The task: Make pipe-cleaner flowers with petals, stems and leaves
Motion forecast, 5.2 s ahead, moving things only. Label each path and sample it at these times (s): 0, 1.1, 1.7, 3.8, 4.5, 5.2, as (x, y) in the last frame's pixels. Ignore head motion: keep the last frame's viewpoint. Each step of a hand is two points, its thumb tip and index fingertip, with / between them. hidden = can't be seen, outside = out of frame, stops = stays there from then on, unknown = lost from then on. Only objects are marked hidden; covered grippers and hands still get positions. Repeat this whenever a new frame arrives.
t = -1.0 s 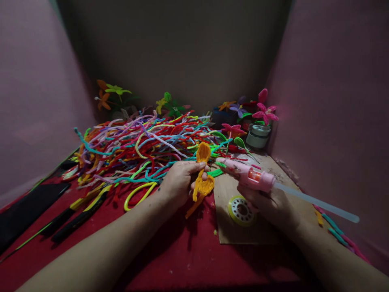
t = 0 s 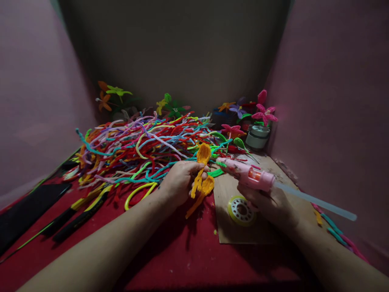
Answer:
pink hot glue gun: (250, 176) (252, 176) (252, 176) hidden (258, 175) (256, 178)
orange pipe-cleaner petal piece: (204, 156) (203, 156) (204, 157) (209, 162) stops
left hand: (205, 168)/(208, 173) (205, 168)/(207, 173) (206, 169)/(208, 174) (206, 173)/(205, 182) stops

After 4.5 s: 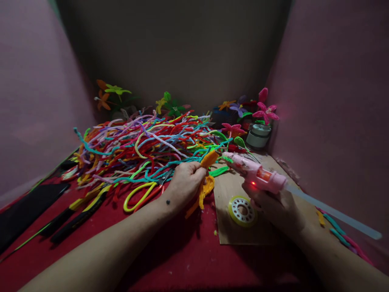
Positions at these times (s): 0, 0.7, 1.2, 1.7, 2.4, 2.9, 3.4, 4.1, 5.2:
pink hot glue gun: (260, 175) (257, 178) (256, 178) (256, 178) (253, 180) (252, 180) (252, 180) (253, 181) (248, 183)
right hand: (244, 184)/(237, 165) (242, 186)/(233, 165) (240, 187)/(233, 166) (241, 188)/(231, 166) (239, 190)/(229, 165) (239, 191)/(230, 167) (239, 190)/(228, 167) (238, 192)/(228, 167) (236, 195)/(224, 173)

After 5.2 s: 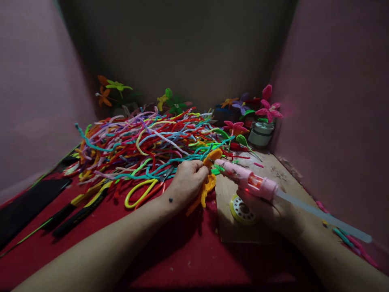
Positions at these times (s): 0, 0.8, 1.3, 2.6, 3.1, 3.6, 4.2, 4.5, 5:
pink hot glue gun: (251, 181) (252, 181) (249, 182) (282, 181) (266, 186) (278, 169) (277, 181) (277, 183) (291, 192)
orange pipe-cleaner petal piece: (211, 158) (212, 157) (213, 157) (212, 158) (216, 159) (215, 159) (214, 157) (197, 150) (208, 170)
left hand: (206, 171)/(207, 181) (210, 169)/(206, 180) (211, 169)/(205, 180) (213, 169)/(214, 175) (215, 172)/(217, 180) (216, 171)/(216, 177) (212, 170)/(216, 173) (198, 164)/(197, 168) (210, 184)/(211, 187)
right hand: (239, 193)/(227, 170) (239, 191)/(229, 166) (237, 192)/(225, 167) (270, 195)/(258, 174) (254, 197)/(238, 171) (276, 182)/(272, 160) (281, 187)/(281, 179) (281, 188)/(276, 181) (211, 186)/(204, 182)

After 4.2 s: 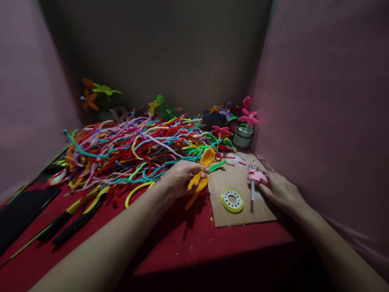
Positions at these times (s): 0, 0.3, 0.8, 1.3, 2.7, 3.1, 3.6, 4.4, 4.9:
pink hot glue gun: (256, 175) (255, 176) (265, 182) stops
orange pipe-cleaner petal piece: (207, 158) (193, 153) (202, 170) (199, 159) (196, 157) (202, 160) (201, 156) (212, 164) (215, 163)
orange pipe-cleaner petal piece: (202, 182) (202, 182) (200, 186) (206, 172) (217, 165) (217, 166) (212, 167) (215, 167) (217, 165)
left hand: (206, 169)/(209, 171) (194, 165)/(193, 168) (204, 182)/(205, 184) (202, 173)/(208, 172) (196, 164)/(199, 168) (202, 167)/(197, 167) (194, 166)/(191, 164) (203, 179)/(208, 178) (205, 180)/(214, 176)
right hand: (259, 180)/(259, 174) (258, 180)/(255, 175) (205, 183)/(199, 180) (208, 179)/(202, 166) (220, 171)/(218, 165) (220, 172)/(218, 165) (215, 175)/(212, 165) (216, 174)/(214, 164) (214, 176)/(212, 167)

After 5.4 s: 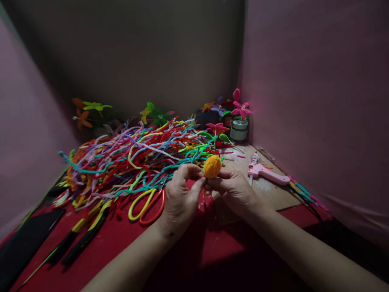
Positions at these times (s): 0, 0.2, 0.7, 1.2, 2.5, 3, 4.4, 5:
orange pipe-cleaner petal piece: (211, 167) (212, 169) (213, 169) (217, 169) (198, 177) (203, 170) (201, 175) (203, 169)
orange pipe-cleaner petal piece: (215, 168) (215, 170) (216, 170) (220, 171) (201, 178) (206, 171) (203, 178) (204, 172)
left hand: (201, 179)/(201, 174) (206, 179)/(200, 172) (209, 180)/(204, 179) (197, 166)/(196, 172) (207, 189)/(205, 177) (197, 191)/(200, 156) (197, 173)/(198, 171) (199, 170)/(198, 163)
right hand: (207, 181)/(205, 179) (209, 183)/(205, 181) (208, 184)/(206, 183) (221, 189)/(213, 190) (207, 199)/(204, 203) (206, 183)/(202, 186) (207, 181)/(202, 182) (212, 175)/(205, 170)

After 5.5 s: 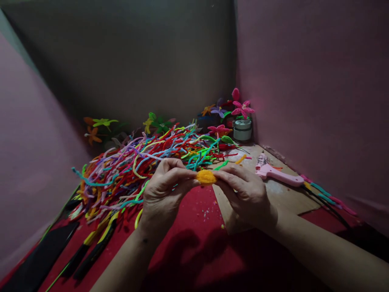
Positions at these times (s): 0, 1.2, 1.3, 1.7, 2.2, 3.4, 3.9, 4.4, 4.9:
orange pipe-cleaner petal piece: (205, 176) (207, 178) (207, 178) (206, 177) (202, 180) (214, 171) (225, 177) (217, 161) (216, 160)
orange pipe-cleaner petal piece: (207, 178) (209, 180) (209, 180) (207, 180) (204, 183) (218, 171) (228, 177) (220, 161) (219, 160)
left hand: (199, 182)/(198, 179) (198, 186)/(199, 184) (198, 185)/(198, 183) (199, 185)/(198, 183) (195, 177)/(192, 177) (189, 170)/(189, 163) (196, 177)/(197, 179) (183, 164)/(185, 178) (200, 177)/(200, 180)
right hand: (218, 181)/(210, 175) (221, 182)/(218, 184) (220, 181)/(217, 182) (220, 182)/(216, 183) (213, 184)/(211, 178) (223, 182)/(201, 162) (227, 191)/(201, 178) (222, 174)/(209, 167) (222, 175)/(216, 171)

